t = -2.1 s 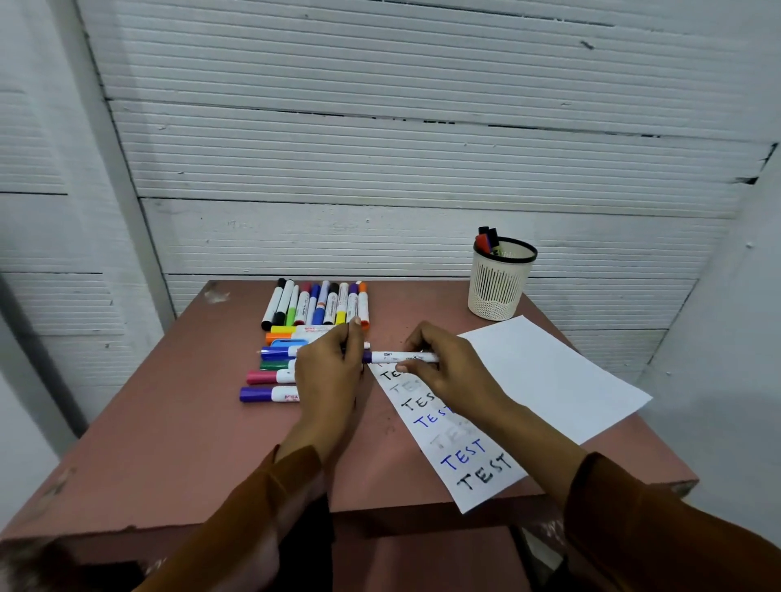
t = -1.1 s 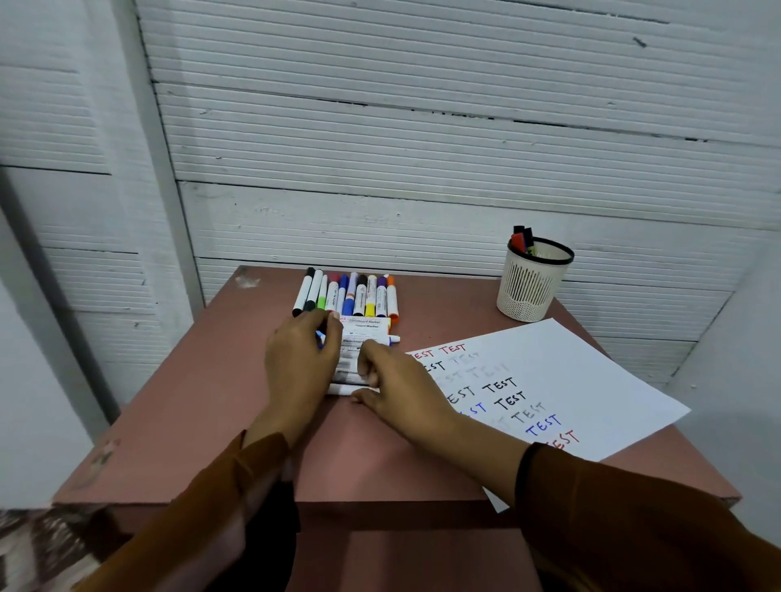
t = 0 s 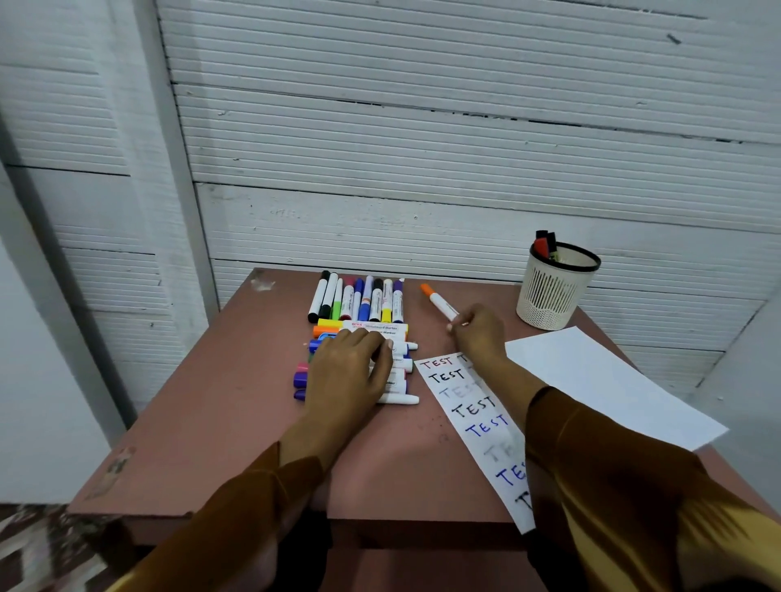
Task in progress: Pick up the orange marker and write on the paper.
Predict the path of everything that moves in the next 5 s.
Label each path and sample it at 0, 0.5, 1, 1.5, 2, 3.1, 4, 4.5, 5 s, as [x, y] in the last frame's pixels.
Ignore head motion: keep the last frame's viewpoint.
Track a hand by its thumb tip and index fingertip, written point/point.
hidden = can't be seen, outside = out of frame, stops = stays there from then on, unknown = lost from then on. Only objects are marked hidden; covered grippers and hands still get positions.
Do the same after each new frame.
white marker with orange cap: [443, 305] [426, 319] [474, 344] [542, 313] [549, 328] [536, 332] [501, 321] [470, 335] [413, 347]
left hand: [384, 342]/[377, 358] [406, 342]/[403, 295] [453, 358]/[460, 326] [445, 367]/[450, 347] [459, 398]/[441, 384] [462, 403]/[441, 391] [433, 350]/[431, 325] [410, 334]/[427, 323] [364, 299]/[380, 327]
right hand: [451, 323]/[454, 324] [455, 318]/[460, 322] [451, 362]/[455, 338] [526, 306]/[529, 306] [515, 339]/[519, 336] [504, 340]/[514, 346] [503, 311]/[505, 314] [475, 333]/[495, 323] [414, 361]/[431, 349]

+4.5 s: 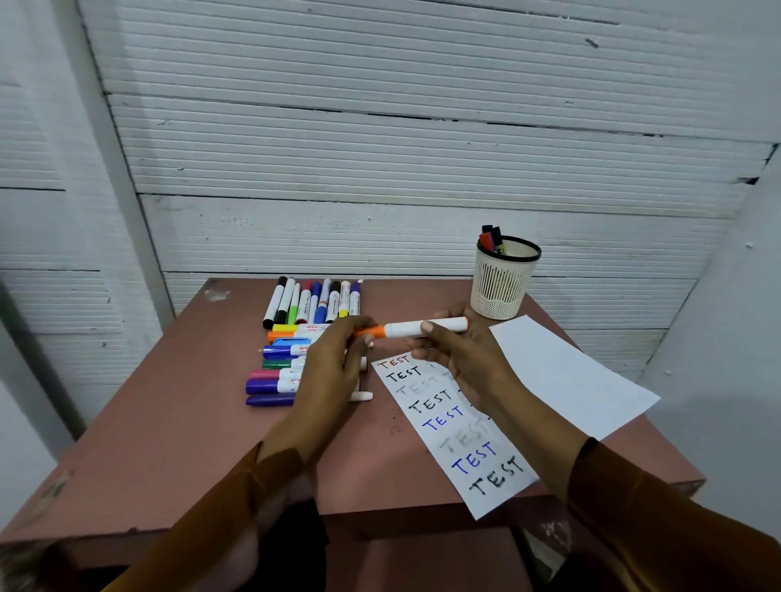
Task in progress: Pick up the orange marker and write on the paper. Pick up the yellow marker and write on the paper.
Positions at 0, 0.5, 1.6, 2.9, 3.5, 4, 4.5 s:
white marker with orange cap: [412, 328] [348, 347] [275, 414] [284, 440] stops
white marker with purple cap and end: [355, 300] [355, 300] [355, 300] [378, 303] [439, 301] [427, 304] [399, 349]
left hand: [360, 332]/[375, 320] [311, 301]/[327, 327] [275, 331]/[276, 339] [275, 338]/[276, 342] [314, 349]/[340, 358] [323, 372]/[318, 406] [376, 374]/[363, 335]
right hand: [421, 327]/[439, 315] [360, 357]/[376, 344] [308, 408]/[326, 390] [390, 325]/[374, 309] [443, 305]/[447, 301] [453, 305]/[457, 308] [439, 322]/[432, 340]

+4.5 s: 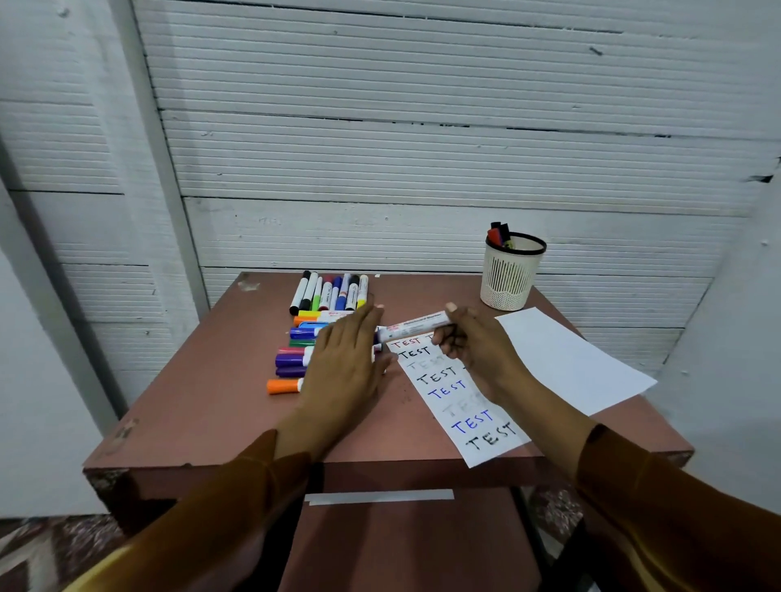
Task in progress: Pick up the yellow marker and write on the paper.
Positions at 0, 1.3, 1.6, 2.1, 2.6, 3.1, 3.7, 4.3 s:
white marker with purple cap and end: [410, 327] [494, 293] [489, 306] [480, 309] [487, 300] [426, 318] [399, 336] [385, 335]
left hand: [389, 347]/[378, 315] [412, 366]/[403, 370] [413, 366]/[405, 370] [412, 367]/[401, 374] [379, 364]/[398, 325] [383, 335]/[381, 321] [355, 317]/[360, 332] [344, 310]/[355, 320]
right hand: [446, 304]/[439, 320] [467, 296]/[467, 299] [468, 310]/[467, 319] [460, 316]/[467, 323] [468, 297]/[473, 297] [428, 307]/[438, 311] [409, 337]/[413, 330] [389, 332]/[395, 333]

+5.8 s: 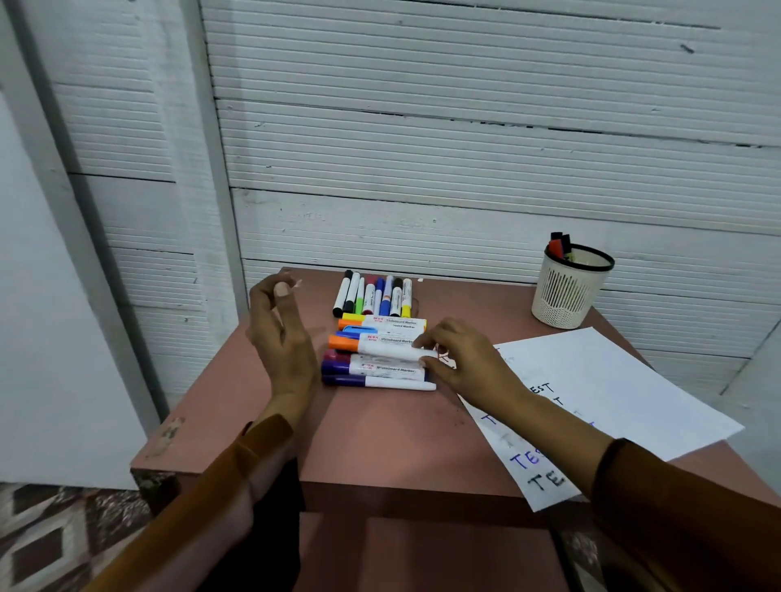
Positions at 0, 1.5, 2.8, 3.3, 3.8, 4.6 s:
white marker with yellow cap: [406, 298] [418, 298] [450, 294] [484, 304] [530, 324] [565, 328]
white paper sheet with TEST writing: [583, 402] [583, 402] [583, 402] [591, 403] [610, 429] [610, 429]
left hand: [279, 287]/[293, 278] [329, 308]/[329, 307] [456, 302]/[430, 285] [469, 329]/[473, 319] [519, 344]/[521, 313] [511, 387]/[508, 378]
right hand: [421, 354]/[415, 344] [424, 296]/[419, 305] [450, 347]/[464, 328] [499, 380]/[495, 372] [513, 340]/[499, 330] [532, 335]/[538, 339]

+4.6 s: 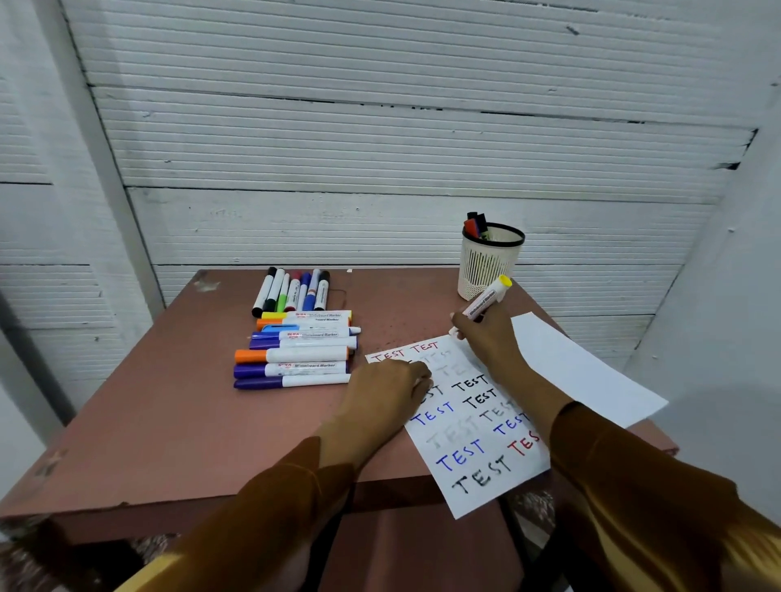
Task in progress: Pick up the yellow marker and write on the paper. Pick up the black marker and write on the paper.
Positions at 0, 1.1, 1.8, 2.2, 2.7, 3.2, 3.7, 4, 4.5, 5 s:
white marker with yellow cap: [482, 304] [489, 307] [444, 327] [423, 320] [355, 325] [341, 324] [300, 375] [291, 390] stops
left hand: [431, 367]/[431, 359] [412, 364]/[415, 345] [409, 344]/[410, 329] [385, 320]/[392, 325] [301, 277]/[318, 320] [292, 274]/[303, 319] [210, 293]/[237, 309] [218, 300]/[240, 317] [231, 306]/[238, 328] [223, 304]/[234, 330]
right hand: [453, 314]/[459, 317] [453, 316]/[471, 305] [441, 317]/[439, 313] [431, 315]/[443, 304] [372, 330]/[383, 322] [346, 325]/[359, 333] [314, 372]/[313, 355] [307, 384]/[307, 360] [304, 414]/[312, 374] [295, 387]/[305, 356]

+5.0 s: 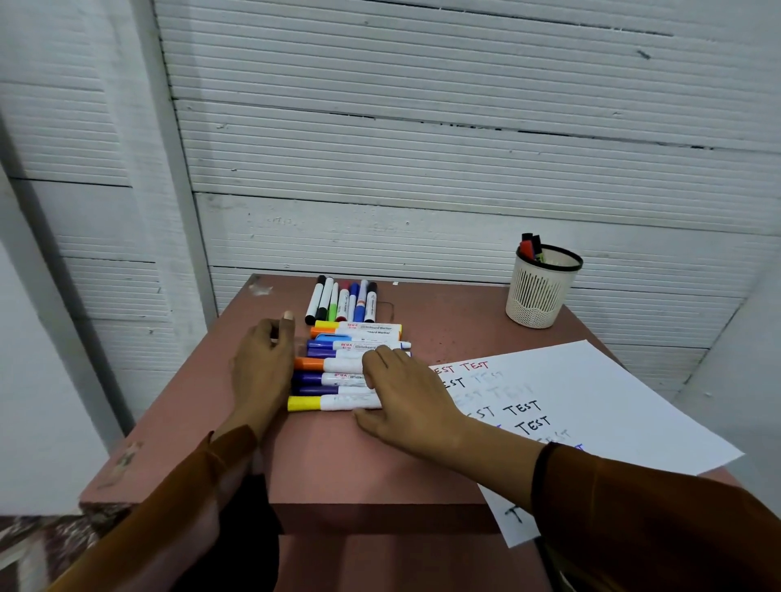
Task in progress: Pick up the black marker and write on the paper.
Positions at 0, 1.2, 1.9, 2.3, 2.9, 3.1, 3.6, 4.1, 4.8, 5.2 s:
white marker with black cap: [371, 303] [371, 303] [371, 303] [371, 303] [371, 303] [371, 303] [383, 303] [418, 303] [405, 315] [455, 319]
white paper sheet with TEST writing: [576, 422] [576, 422] [576, 422] [576, 422] [564, 415] [557, 410] stops
left hand: [285, 311]/[291, 337] [288, 313]/[292, 331] [294, 312]/[298, 332] [296, 314]/[298, 331] [309, 325]/[295, 328] [310, 326]/[295, 328] [308, 325]/[295, 329] [305, 322]/[294, 327] [375, 324]/[372, 290] [436, 344]/[434, 318]
right hand: [353, 399]/[363, 369] [362, 406]/[374, 365] [351, 403]/[370, 361] [348, 400]/[367, 358] [376, 322]/[391, 329] [378, 294]/[377, 304] [375, 289]/[388, 296] [419, 309]/[420, 311] [433, 309]/[440, 320] [427, 342]/[430, 323]

